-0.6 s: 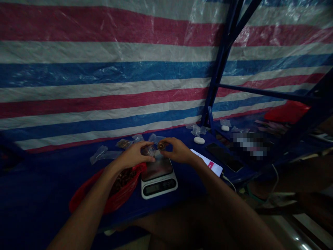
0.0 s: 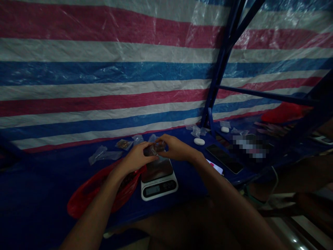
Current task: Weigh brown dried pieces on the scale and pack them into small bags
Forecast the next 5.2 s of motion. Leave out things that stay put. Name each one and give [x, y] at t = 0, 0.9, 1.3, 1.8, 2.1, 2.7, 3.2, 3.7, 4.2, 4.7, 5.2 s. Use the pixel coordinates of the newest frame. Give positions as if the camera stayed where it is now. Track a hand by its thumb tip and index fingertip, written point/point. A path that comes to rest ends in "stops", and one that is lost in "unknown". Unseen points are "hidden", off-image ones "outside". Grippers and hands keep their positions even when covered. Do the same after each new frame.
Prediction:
small clear plastic cup: [159, 147] [151, 140] [162, 155] [156, 164] stops
small clear zip bag of brown pieces: [151, 151] [146, 147] [136, 148] [141, 151] [141, 152] [142, 151] [143, 147] [145, 148] [144, 147] [143, 150] [141, 143]
left hand: [158, 156]/[157, 146] [155, 151]/[152, 141] [128, 138]/[132, 131] [136, 139]/[141, 133] [136, 139]/[142, 134] [133, 140]/[142, 134] [141, 142]/[144, 140] [140, 143]/[142, 142] [139, 142]/[140, 141] [142, 142]/[142, 142] [129, 141]/[129, 138]
right hand: [160, 153]/[154, 146] [152, 145]/[146, 136] [163, 161]/[155, 153] [157, 152]/[152, 154] [156, 153]/[154, 155] [144, 143]/[142, 141] [147, 140]/[149, 141] [149, 141]/[151, 141] [145, 142]/[147, 143] [142, 144]/[144, 145] [144, 136]/[146, 137]

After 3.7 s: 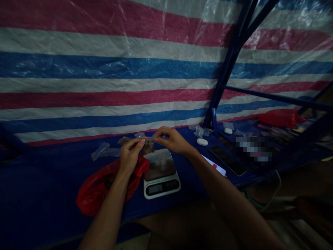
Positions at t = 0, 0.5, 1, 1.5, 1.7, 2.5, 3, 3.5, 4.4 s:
small clear zip bag of brown pieces: [148, 146] [147, 146] [146, 148] [145, 141] [142, 137] [137, 138] [140, 138] stops
left hand: [144, 141]/[146, 140] [143, 140]/[144, 139] [146, 141]/[145, 141] [133, 139]/[133, 136] [102, 160]/[88, 157] [89, 176]/[91, 167] unknown
right hand: [153, 140]/[155, 140] [150, 141]/[151, 141] [146, 142]/[148, 143] [148, 134]/[150, 135] [139, 139]/[140, 134] [129, 140]/[128, 139] [124, 171]/[124, 168] [125, 161]/[123, 164] [164, 154]/[162, 158]

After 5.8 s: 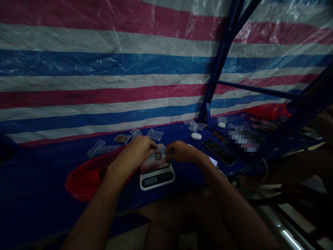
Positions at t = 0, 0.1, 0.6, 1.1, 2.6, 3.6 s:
left hand: [153, 150]/[158, 149] [154, 150]/[159, 150] [155, 151]/[159, 150] [158, 150]/[163, 149] [125, 164]/[127, 166] [157, 150]/[162, 152]
right hand: [168, 158]/[166, 158] [168, 158]/[166, 159] [167, 150]/[165, 151] [165, 140]/[162, 142] [164, 138]/[163, 142] [168, 137]/[168, 142]

